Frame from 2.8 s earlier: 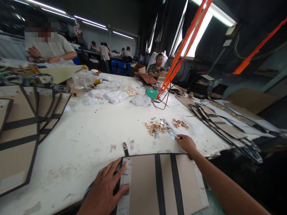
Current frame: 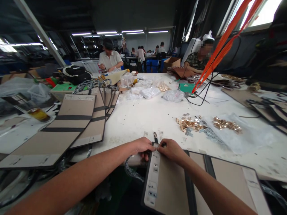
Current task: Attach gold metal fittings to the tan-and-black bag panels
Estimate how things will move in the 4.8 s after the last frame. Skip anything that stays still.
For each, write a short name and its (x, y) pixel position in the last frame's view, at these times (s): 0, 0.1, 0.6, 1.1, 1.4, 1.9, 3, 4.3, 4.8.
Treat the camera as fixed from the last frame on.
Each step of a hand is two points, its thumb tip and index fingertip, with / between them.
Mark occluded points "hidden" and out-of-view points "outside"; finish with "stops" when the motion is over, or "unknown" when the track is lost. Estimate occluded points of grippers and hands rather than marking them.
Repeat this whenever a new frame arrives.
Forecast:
tan-and-black bag panel: (198, 186) (198, 186) (199, 184) (198, 183) (198, 183) (198, 181) (194, 184) outside outside
small hand tool with tan handle: (164, 145) (164, 145) (172, 147) (159, 142) (156, 144) (152, 139) (183, 145) hidden (232, 130)
right hand: (159, 148)/(160, 149) (159, 148)/(160, 149) (171, 125)/(176, 138) (168, 124)/(171, 136) (156, 126)/(160, 139) (152, 124)/(157, 138) (173, 141)/(175, 148) outside (224, 127)/(221, 130)

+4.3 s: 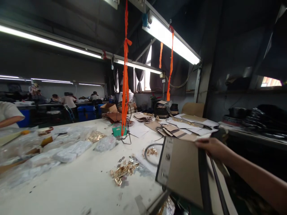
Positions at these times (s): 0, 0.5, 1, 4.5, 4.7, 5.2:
tan-and-black bag panel: (204, 176) (123, 169) stops
small hand tool with tan handle: hidden (146, 167) (132, 190) hidden hidden outside
right hand: (194, 140)/(195, 143) (141, 167)/(140, 171) (123, 186)/(123, 194) outside outside outside

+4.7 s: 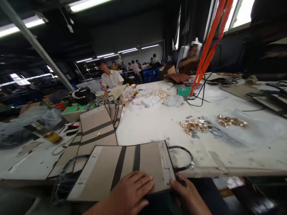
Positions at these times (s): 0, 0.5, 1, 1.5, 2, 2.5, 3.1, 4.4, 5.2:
tan-and-black bag panel: (126, 171) (125, 178) (128, 169) (127, 179) (128, 181) (130, 176) stops
small hand tool with tan handle: hidden (183, 198) (184, 200) (189, 211) (201, 209) (177, 168) (175, 169) (221, 131) (221, 130)
left hand: (146, 201)/(155, 183) (164, 140)/(158, 147) (169, 139)/(168, 143) (171, 151)/(169, 145) (162, 163)/(166, 155) (163, 168)/(166, 156) (164, 165)/(165, 154) (163, 164)/(165, 152) (162, 164)/(165, 152)
right hand: (170, 179)/(168, 180) (172, 193)/(168, 192) (172, 197)/(167, 185) (176, 207)/(173, 210) (183, 201)/(188, 209) (173, 164)/(170, 157) (171, 164)/(168, 156) (217, 132)/(217, 131) (218, 131)/(217, 133)

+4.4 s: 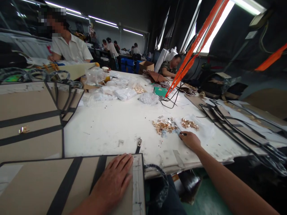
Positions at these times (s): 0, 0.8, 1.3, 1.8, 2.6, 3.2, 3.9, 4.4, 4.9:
small hand tool with tan handle: (184, 134) (184, 134) (186, 132) (185, 137) (195, 150) (141, 157) (141, 159) (144, 159) (137, 163)
small silver backing plate: hidden hidden hidden (180, 138) (182, 135) (132, 164) (133, 164) (134, 165) (135, 167)
left hand: (130, 174)/(135, 159) (129, 175)/(135, 159) (128, 176)/(134, 161) (128, 177)/(134, 161) (128, 177)/(134, 161) (130, 180)/(132, 162) stops
right hand: (181, 135)/(181, 134) (182, 134)/(181, 136) (183, 133)/(182, 132) (183, 139)/(182, 139) (182, 134)/(183, 136) (133, 164)/(135, 165) (136, 164)/(136, 166) (137, 163)/(140, 164) (143, 140)/(149, 153)

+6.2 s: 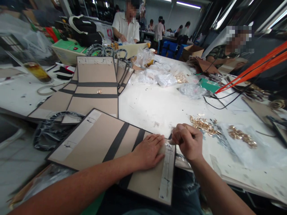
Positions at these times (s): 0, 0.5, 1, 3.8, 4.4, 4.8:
small hand tool with tan handle: (172, 142) (172, 144) (172, 145) (216, 159) (177, 154) (176, 154)
small silver backing plate: hidden hidden hidden (196, 138) (167, 157) (166, 157)

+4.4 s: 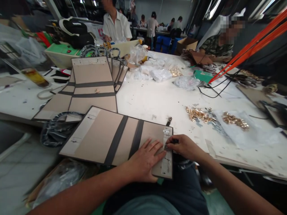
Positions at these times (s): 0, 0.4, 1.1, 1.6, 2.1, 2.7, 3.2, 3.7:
small hand tool with tan handle: (174, 142) (173, 142) (174, 141) (176, 142) (190, 143) (174, 143) (174, 146) (168, 146)
right hand: (169, 145)/(168, 147) (168, 145)/(166, 147) (168, 144)/(166, 145) (170, 144)/(169, 148) (176, 128)/(182, 138) (187, 125)/(188, 138) (193, 125)/(194, 138) (171, 126)/(175, 142)

